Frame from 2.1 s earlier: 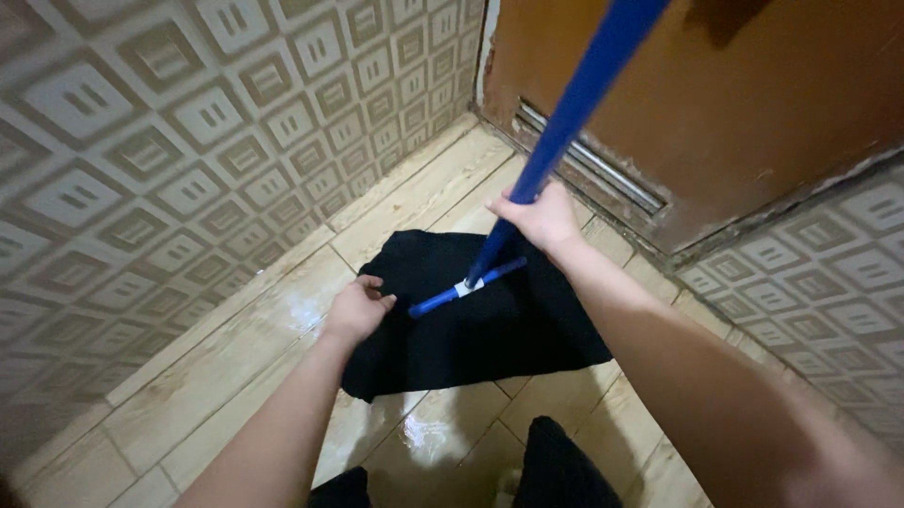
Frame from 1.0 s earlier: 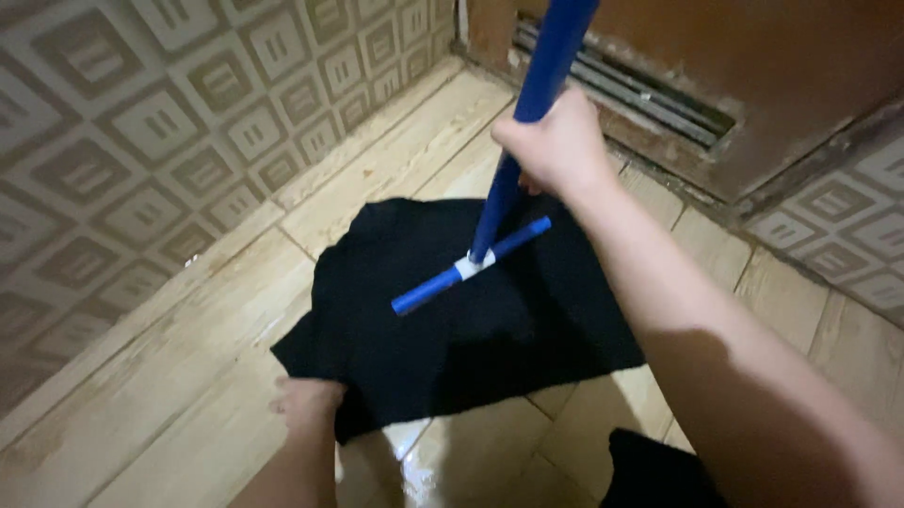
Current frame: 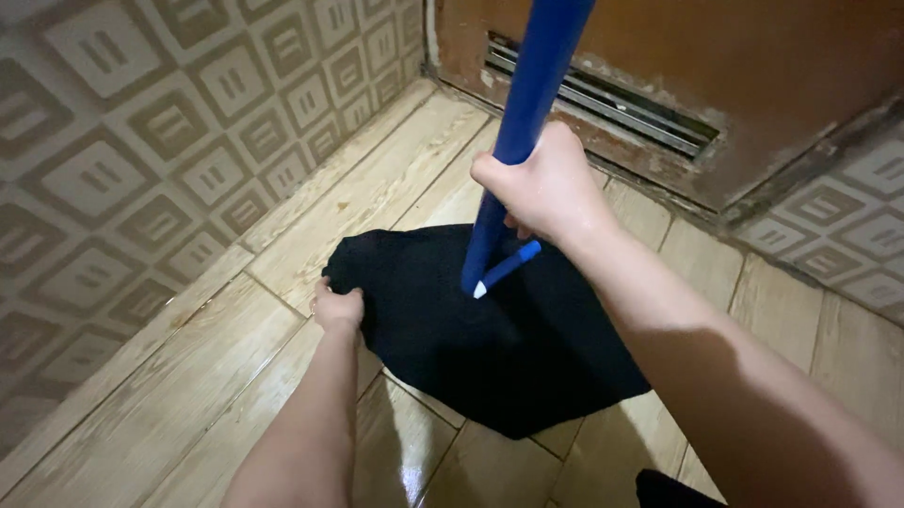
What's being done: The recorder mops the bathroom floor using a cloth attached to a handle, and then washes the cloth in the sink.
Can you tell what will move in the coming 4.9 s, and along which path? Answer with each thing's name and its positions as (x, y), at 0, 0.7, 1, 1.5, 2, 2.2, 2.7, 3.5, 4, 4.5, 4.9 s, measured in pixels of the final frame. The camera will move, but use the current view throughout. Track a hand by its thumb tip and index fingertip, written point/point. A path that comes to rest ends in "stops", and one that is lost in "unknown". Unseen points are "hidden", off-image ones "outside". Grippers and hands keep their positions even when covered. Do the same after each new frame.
blue long-handled squeegee: (516, 138) (513, 139) (503, 136) (458, 141) (442, 152) (450, 162) (462, 166) (469, 196) (483, 177) (488, 131) (486, 6)
black cloth: (487, 327) (521, 339) (539, 342) (539, 342) (539, 342) (544, 338) (538, 340) (553, 360) (528, 352) (508, 313) (508, 313)
left hand: (358, 291)/(327, 279) (443, 367)/(468, 342) (465, 321)/(475, 318) (484, 226)/(454, 205) (485, 232)/(459, 193) (490, 236)/(469, 187) (496, 232)/(471, 186) (491, 247)/(469, 209) (501, 243)/(480, 210) (508, 237)/(479, 191) (505, 201)/(474, 158)
right hand: (480, 167)/(493, 182) (481, 161)/(492, 176) (474, 169)/(496, 189) (509, 192)/(495, 164) (560, 236)/(554, 217) (553, 241)/(547, 213) (547, 256)/(572, 227) (636, 330)/(653, 301) (628, 296)/(629, 298) (501, 194)/(481, 181) outside

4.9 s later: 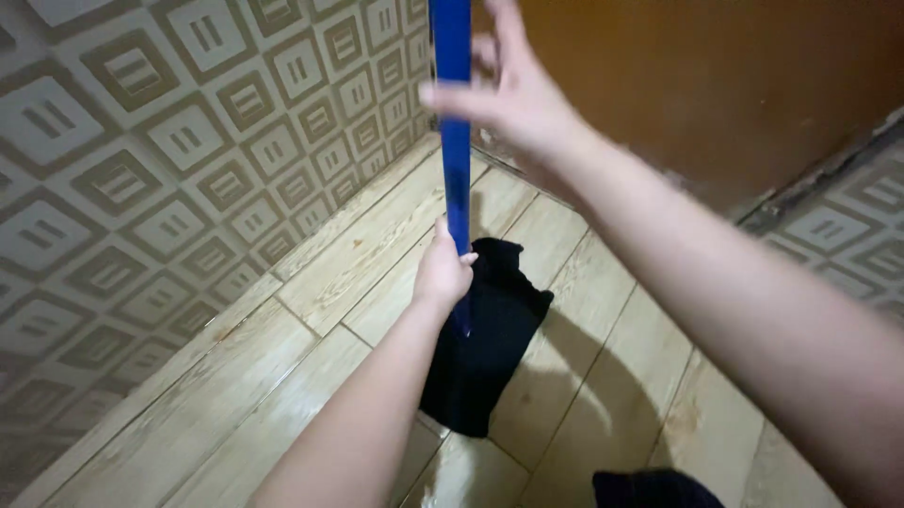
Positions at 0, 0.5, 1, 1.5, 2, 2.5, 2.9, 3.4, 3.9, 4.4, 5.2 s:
blue long-handled squeegee: (455, 162) (512, 14) outside (713, 227) (695, 7) outside (541, 47) (651, 69) (794, 216) (629, 147) (616, 176)
black cloth: (483, 339) (483, 339) (641, 175) (607, 265) (549, 70) outside outside outside (592, 111) (453, 57) (418, 59)
left hand: (470, 259)/(452, 229) (460, 268)/(429, 225) (437, 238)/(379, 171) (477, 313)/(345, 155) (408, 59)/outside outside outside (468, 195)/(340, 47) outside/(682, 290) (456, 465)/(304, 281) outside
right hand: (428, 106)/(460, 13) outside outside (740, 199)/(761, 198) (739, 14)/(767, 5) outside (615, 77)/(614, 103) (739, 95)/(697, 106) outside (771, 195)/(691, 157) (818, 257)/(732, 220)

